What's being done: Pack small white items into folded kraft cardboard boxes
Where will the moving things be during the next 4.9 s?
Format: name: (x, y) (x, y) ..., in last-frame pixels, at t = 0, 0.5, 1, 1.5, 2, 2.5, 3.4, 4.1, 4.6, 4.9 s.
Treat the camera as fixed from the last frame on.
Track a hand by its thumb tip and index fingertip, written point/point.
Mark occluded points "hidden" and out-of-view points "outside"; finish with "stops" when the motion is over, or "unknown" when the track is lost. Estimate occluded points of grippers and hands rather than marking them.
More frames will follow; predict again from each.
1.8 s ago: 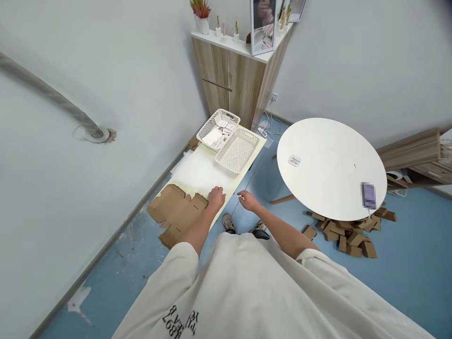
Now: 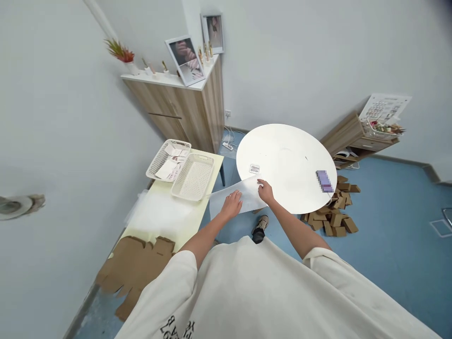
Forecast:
translucent white wrapping sheet: (239, 196) (265, 180) (273, 174) (273, 173) (273, 170) (277, 171) stops
small white square item: (254, 169) (254, 169) (254, 169) (254, 169) (254, 169) (256, 168) (283, 171) stops
left hand: (241, 201)/(242, 194) (272, 182)/(270, 176) (280, 183)/(280, 177) (275, 188)/(277, 181) (267, 178)/(269, 173) (252, 169)/(257, 166) (281, 176)/(283, 172) (279, 179)/(279, 179) (282, 177)/(286, 174) (281, 177)/(285, 173)
right hand: (261, 187)/(258, 179) (290, 174)/(289, 170) (290, 175)/(291, 171) (290, 181)/(286, 176) (288, 184)/(286, 180) (290, 185)/(288, 182) (293, 188)/(290, 186) (292, 182)/(291, 181) (293, 174)/(292, 178) (293, 174)/(291, 177)

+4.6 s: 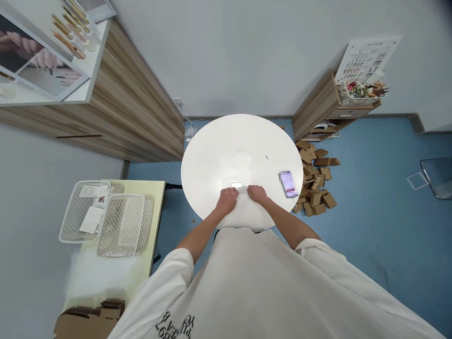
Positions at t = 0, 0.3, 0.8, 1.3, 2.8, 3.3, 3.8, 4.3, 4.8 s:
translucent white wrapping sheet: (239, 172) (240, 173) (241, 174) (236, 178) (235, 184) (236, 185) (235, 186) stops
left hand: (232, 200)/(238, 193) (234, 197)/(239, 189) (235, 196)/(238, 188) (235, 193)/(237, 190) (230, 203)/(230, 192) (233, 202)/(237, 193) (228, 205)/(237, 195) (224, 201)/(230, 191) (226, 197)/(221, 194)
right hand: (249, 189)/(249, 193) (248, 189)/(248, 192) (248, 195)/(243, 189) (242, 193)/(239, 191) (242, 202)/(236, 194) (246, 193)/(252, 186) (246, 194)/(251, 191) (238, 196)/(236, 192) (236, 199)/(234, 191)

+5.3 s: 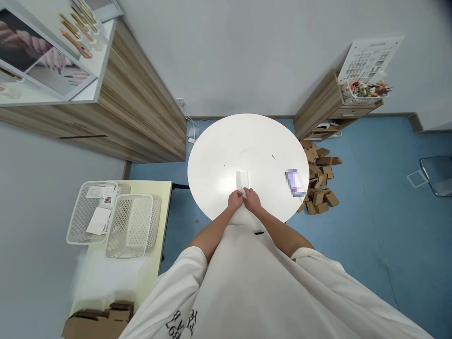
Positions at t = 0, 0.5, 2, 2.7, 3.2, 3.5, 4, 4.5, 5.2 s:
translucent white wrapping sheet: (242, 184) (242, 185) (241, 184) (212, 181) stops
flat kraft cardboard box blank: (97, 323) (97, 323) (97, 323) (97, 323) (97, 323) (97, 323) (97, 323) (97, 323) (110, 323)
left hand: (241, 198)/(242, 195) (237, 202)/(242, 195) (235, 202)/(240, 190) (206, 200)/(210, 185) (209, 204)/(210, 190) (210, 230)/(210, 218) (175, 290)/(172, 277) outside outside
right hand: (245, 198)/(244, 190) (251, 201)/(242, 193) (247, 193)/(245, 187) (217, 194)/(214, 183) (222, 200)/(221, 190) (224, 222)/(221, 212) (188, 270)/(183, 259) (133, 336)/(126, 329) outside

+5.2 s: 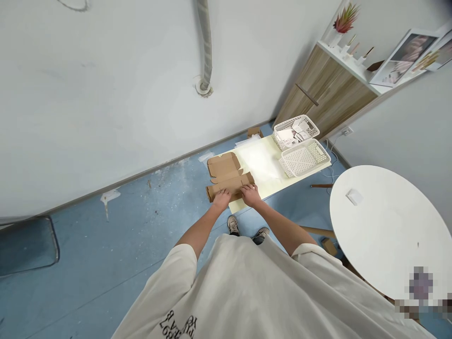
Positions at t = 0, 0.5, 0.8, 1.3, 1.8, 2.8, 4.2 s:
flat kraft cardboard box blank: (229, 177) (229, 174) (235, 165) (300, 164) (383, 219) (380, 228) (378, 227)
left hand: (227, 200)/(230, 196) (225, 195)/(232, 188) (229, 186)/(239, 175) (303, 192)/(309, 180) (389, 240)/(391, 231) (372, 234)/(373, 234) (376, 237)/(384, 233)
right hand: (244, 194)/(240, 190) (246, 187)/(240, 184) (253, 179)/(246, 170) (320, 192)/(316, 178) (408, 254)/(398, 239) (388, 253)/(379, 245) (414, 245)/(403, 241)

